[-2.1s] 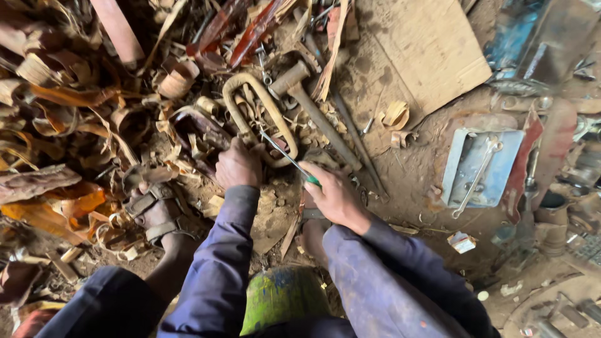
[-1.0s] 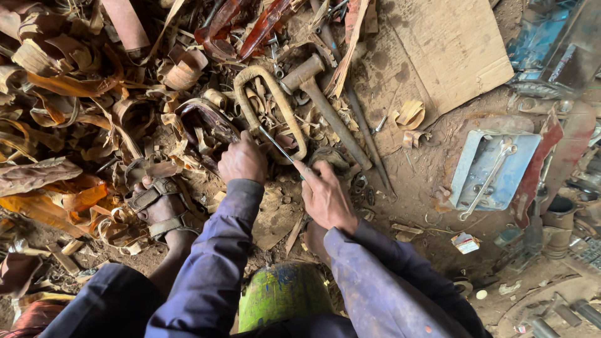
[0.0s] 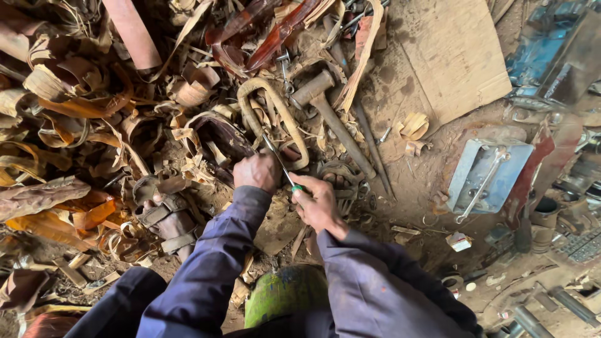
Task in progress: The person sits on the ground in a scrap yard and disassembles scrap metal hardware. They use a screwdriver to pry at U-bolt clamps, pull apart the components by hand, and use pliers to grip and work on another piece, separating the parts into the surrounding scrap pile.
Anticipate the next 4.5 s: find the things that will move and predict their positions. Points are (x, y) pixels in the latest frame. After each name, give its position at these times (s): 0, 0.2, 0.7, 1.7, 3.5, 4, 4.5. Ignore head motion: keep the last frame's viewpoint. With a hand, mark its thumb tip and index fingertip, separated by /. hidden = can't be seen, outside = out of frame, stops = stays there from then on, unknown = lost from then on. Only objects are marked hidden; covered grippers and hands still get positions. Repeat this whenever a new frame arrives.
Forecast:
green-handled screwdriver: (290, 179) (292, 165) (291, 159) (337, 174) (245, 91) (247, 92) (238, 103)
metal hammer: (336, 122) (336, 122) (336, 122) (336, 122) (358, 91) (201, 29) (246, 76)
left hand: (270, 163)/(267, 166) (279, 158)/(266, 160) (278, 155)/(268, 155) (312, 165)/(313, 161) (261, 92)/(255, 87) (262, 95)/(256, 88) (252, 99)/(250, 103)
right hand: (296, 195)/(291, 177) (306, 195)/(295, 165) (303, 185)/(291, 159) (344, 184)/(337, 171) (351, 87)/(351, 94) (221, 30)/(243, 36) (249, 72)/(263, 76)

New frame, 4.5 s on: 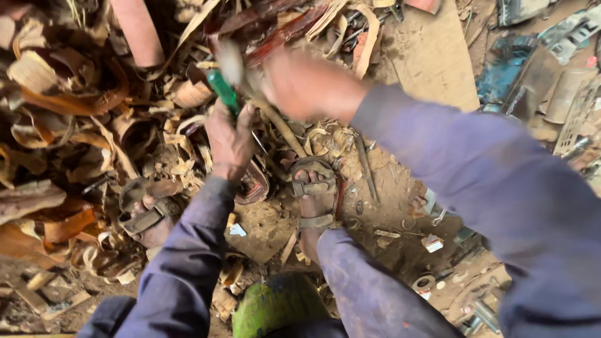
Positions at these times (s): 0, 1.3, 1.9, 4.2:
green-handled screwdriver: (235, 107) (240, 99) (237, 100) (227, 118)
metal hammer: (258, 80) hidden (366, 101) hidden
left hand: (250, 104)/(247, 107) (260, 109)/(254, 108) (252, 99)/(242, 107) (241, 112)/(234, 118)

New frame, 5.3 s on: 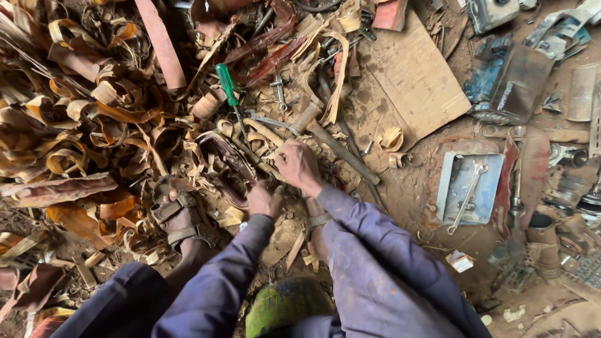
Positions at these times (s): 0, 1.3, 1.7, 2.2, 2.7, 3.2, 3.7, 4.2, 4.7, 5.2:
tape-wrapped oval coil loop: (263, 148) (326, 228) outside (271, 332) outside outside outside outside outside outside
left hand: (277, 180)/(270, 182) (355, 254)/(339, 237) outside (268, 191)/(264, 184) outside/(221, 322) (291, 262)/(293, 241) (262, 215)/(253, 211) (230, 172)/(218, 172) (271, 285)/(290, 266) (245, 271)/(250, 266)
right hand: (275, 152)/(281, 155) (331, 206)/(325, 190) (368, 226)/(355, 236) (323, 301)/(307, 263) (353, 253)/(323, 253) (318, 277)/(305, 234) (310, 311)/(301, 320) (307, 288)/(270, 252) (304, 232)/(285, 207) (308, 269)/(309, 248)

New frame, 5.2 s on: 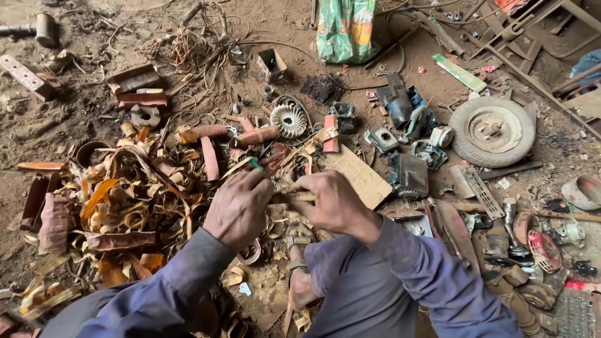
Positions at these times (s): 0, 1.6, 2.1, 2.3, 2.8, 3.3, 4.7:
tape-wrapped oval coil loop: (284, 198) hidden hidden hidden hidden (222, 218) (199, 194)

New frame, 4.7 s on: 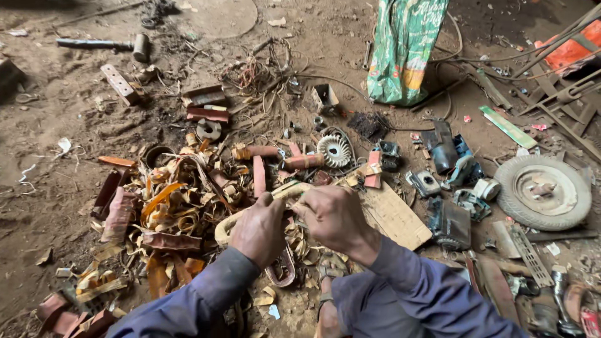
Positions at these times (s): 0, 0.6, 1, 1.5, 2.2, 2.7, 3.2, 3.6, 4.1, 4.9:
tape-wrapped oval coil loop: (268, 212) (305, 220) (309, 215) (299, 228) (286, 228) (288, 244) (288, 220) (282, 204) (299, 209) (294, 216)
left hand: (281, 216)/(278, 212) (297, 238)/(308, 217) (310, 224)/(307, 221) (306, 240)/(305, 221) (305, 234)/(311, 233) (299, 249)/(314, 232) (291, 219)/(283, 208) (271, 210)/(275, 200) (296, 227)/(293, 215) (303, 216)/(302, 211)
right hand: (296, 202)/(296, 203) (314, 241)/(325, 236) (313, 251)/(320, 245) (319, 228)/(325, 231) (312, 210)/(321, 209) (310, 235)/(307, 234) (321, 202)/(318, 201) (306, 218)/(314, 230) (309, 179)/(318, 190) (318, 190)/(319, 185)

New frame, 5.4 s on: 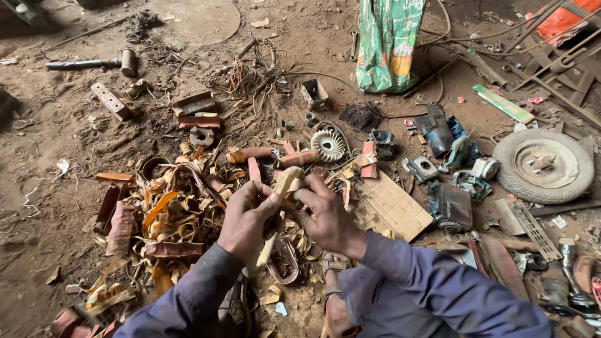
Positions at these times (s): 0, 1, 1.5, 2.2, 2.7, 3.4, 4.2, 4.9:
tape-wrapped oval coil loop: (276, 212) (267, 220) (273, 217) (266, 205) (279, 214) (268, 207) (273, 219) (281, 193)
left hand: (276, 197)/(275, 197) (293, 220)/(282, 196) (280, 201)/(277, 195) (285, 209)/(275, 208) (284, 212)/(282, 197) (286, 204)/(278, 205) stops
right hand: (286, 209)/(289, 204) (293, 197)/(282, 205) (284, 209)/(296, 191) (302, 181)/(297, 176) (289, 193)/(288, 198) (301, 184)/(297, 178) (297, 213)/(302, 175) (322, 166)/(319, 163)

